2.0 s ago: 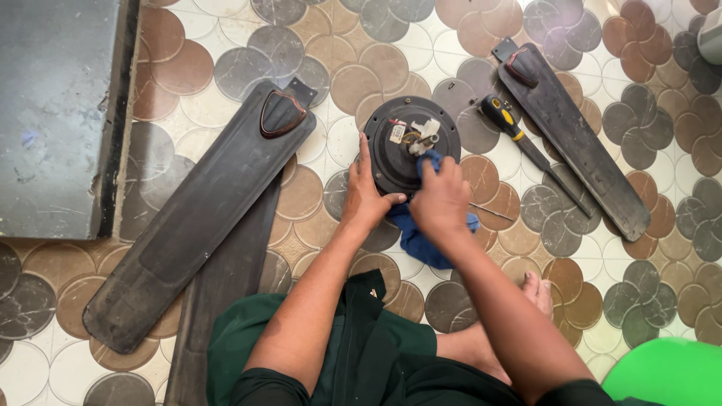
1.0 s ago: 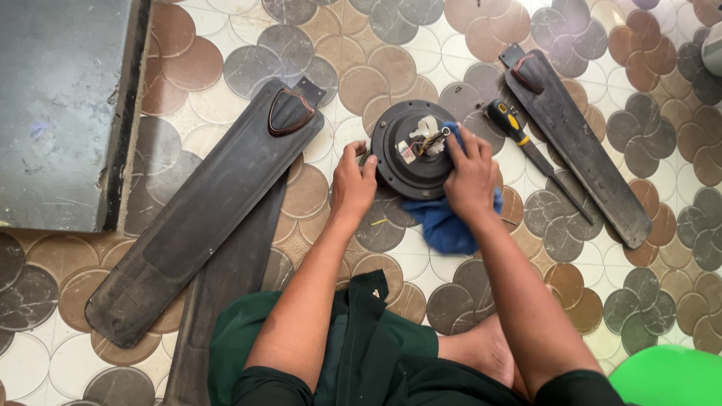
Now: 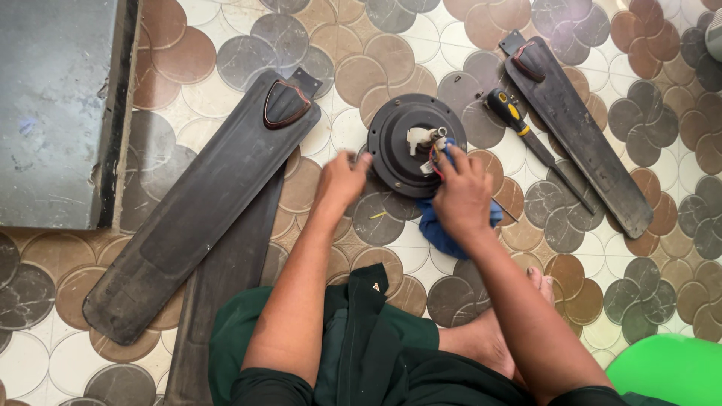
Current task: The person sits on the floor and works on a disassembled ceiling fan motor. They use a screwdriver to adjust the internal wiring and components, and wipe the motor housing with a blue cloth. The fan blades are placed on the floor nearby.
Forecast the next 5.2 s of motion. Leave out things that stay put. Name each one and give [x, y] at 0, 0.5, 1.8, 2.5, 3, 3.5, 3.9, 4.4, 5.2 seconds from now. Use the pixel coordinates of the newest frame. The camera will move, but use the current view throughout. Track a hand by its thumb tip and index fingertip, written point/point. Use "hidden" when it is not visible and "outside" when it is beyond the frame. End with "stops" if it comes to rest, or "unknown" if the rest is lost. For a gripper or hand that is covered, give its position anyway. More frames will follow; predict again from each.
blue cloth: [447, 226] [452, 217] [429, 230] [431, 231] [431, 231] [430, 217] [468, 137] [475, 160] [450, 119]
left hand: [372, 157]/[359, 160] [379, 158]/[372, 151] [376, 156]/[369, 151] [383, 159]/[363, 148] [384, 157]/[364, 141] [381, 157]/[364, 131] [380, 161]/[364, 131] [380, 166]/[365, 154] [385, 158]/[372, 148]
right hand: [448, 185]/[441, 154] [458, 174]/[445, 145] [412, 219]/[421, 204] [437, 159]/[444, 155] [445, 165]/[445, 154] [436, 237]/[421, 213] [465, 118]/[463, 94] [460, 147]/[469, 133] [456, 122]/[436, 101]

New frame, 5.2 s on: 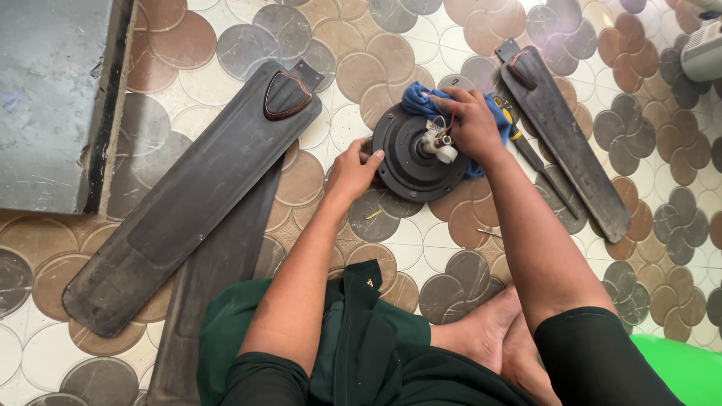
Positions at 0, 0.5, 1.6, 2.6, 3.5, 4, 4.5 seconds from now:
round black fan motor: [421, 151] [414, 148] [405, 147] [393, 142] [389, 119] [402, 124] [403, 126]
blue cloth: [446, 115] [466, 167] [422, 255] stops
thin metal rod: [490, 233] [490, 233] [490, 233] [490, 233] [490, 233] [474, 223] [482, 202]
left hand: [381, 153]/[367, 143] [374, 157]/[366, 156] [422, 171]/[408, 128] [396, 143]/[380, 130] [369, 143]/[358, 130] [377, 142]/[368, 130] [377, 142]/[370, 128]
right hand: [450, 119]/[431, 98] [459, 161]/[469, 130] [400, 215]/[450, 151] [395, 181]/[451, 112] [384, 181]/[438, 124] [480, 230]/[482, 216] [486, 209]/[495, 203]

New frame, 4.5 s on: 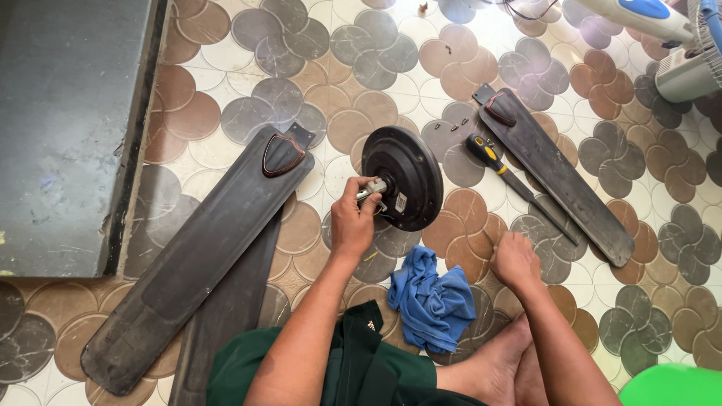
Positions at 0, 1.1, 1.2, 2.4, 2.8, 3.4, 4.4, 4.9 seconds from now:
thin metal rod: [491, 240] [406, 156] [407, 156] [411, 157] [409, 158] [409, 164] [404, 168] [389, 171]
right hand: [496, 247]/[505, 240] [404, 165]/[410, 160] [405, 167]/[408, 161] [391, 173]/[407, 166] [389, 170]/[406, 170] [395, 179]/[400, 173] [386, 176]/[402, 174] [386, 181]/[389, 168]

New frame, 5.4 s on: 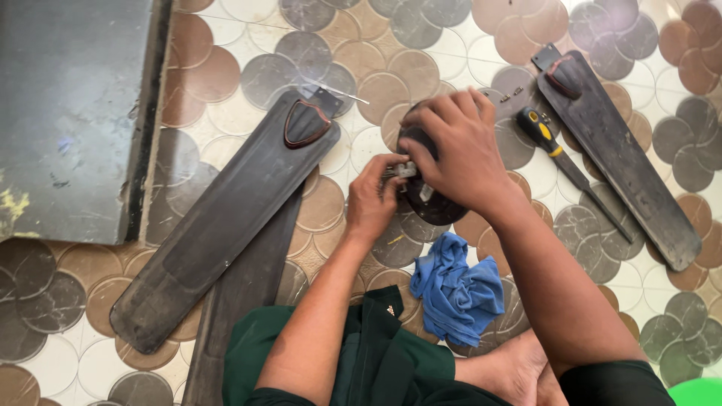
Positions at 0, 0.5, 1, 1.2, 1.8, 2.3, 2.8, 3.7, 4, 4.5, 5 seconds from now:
round black fan motor: [433, 165] [452, 153] [447, 150] [448, 150] [438, 166] [436, 159] [436, 160] stops
thin metal rod: [336, 91] [319, 44] [328, 33] [332, 41] [355, 28] [450, 162] [445, 141] [449, 152] stops
right hand: [404, 145]/[407, 123] [355, 71]/[342, 43] [345, 65]/[340, 49] [353, 66]/[344, 58] [366, 62]/[348, 57] [436, 164]/[420, 148] [431, 156]/[441, 148] [429, 163]/[444, 156] [426, 160]/[442, 159] [437, 165]/[437, 160] [423, 163]/[439, 160]

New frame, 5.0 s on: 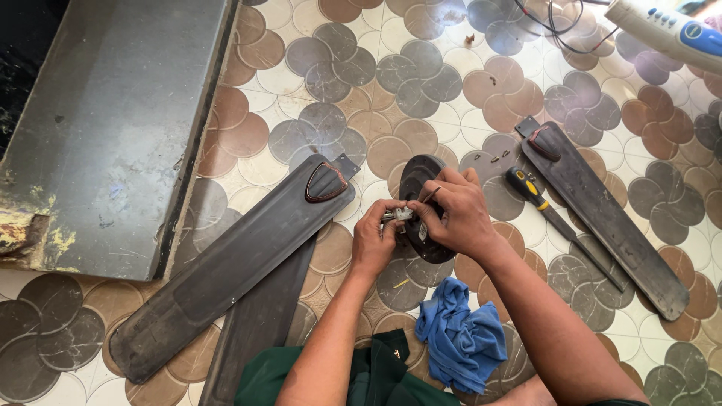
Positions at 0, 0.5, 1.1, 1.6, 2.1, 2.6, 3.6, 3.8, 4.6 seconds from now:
round black fan motor: [429, 210] [428, 208] [442, 200] [445, 200] [434, 211] stops
thin metal rod: [430, 196] [424, 194] [358, 218] [370, 206] [428, 169] [449, 161] [435, 181] [435, 187] [429, 191]
right hand: [413, 207]/[427, 203] [416, 209]/[417, 200] [397, 227]/[375, 208] [390, 217]/[384, 202] [439, 188]/[440, 178] [433, 193]/[464, 126] [426, 195]/[440, 164] [428, 195]/[440, 169] [428, 191]/[443, 170]

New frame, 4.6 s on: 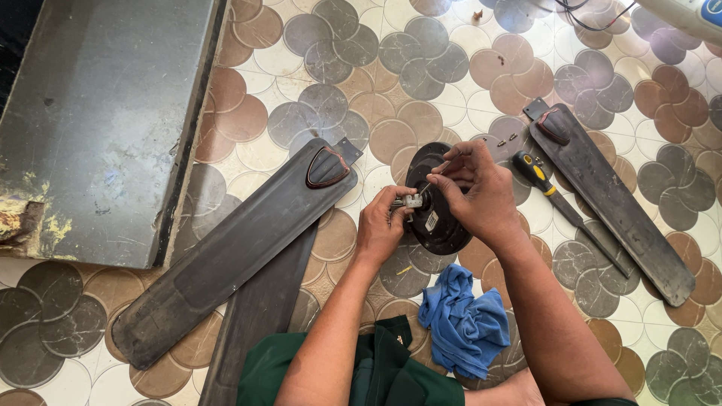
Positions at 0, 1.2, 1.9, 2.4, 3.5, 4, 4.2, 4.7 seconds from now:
thin metal rod: [435, 178] [428, 179] [421, 183] [428, 177] [429, 172] [426, 178] [423, 177] [431, 173]
right hand: [434, 179]/[451, 157] [435, 164]/[449, 162] [427, 174]/[424, 164] [428, 176]/[437, 166] [422, 176]/[434, 169] [427, 178]/[431, 168] [428, 184]/[425, 172] [427, 189]/[431, 179]

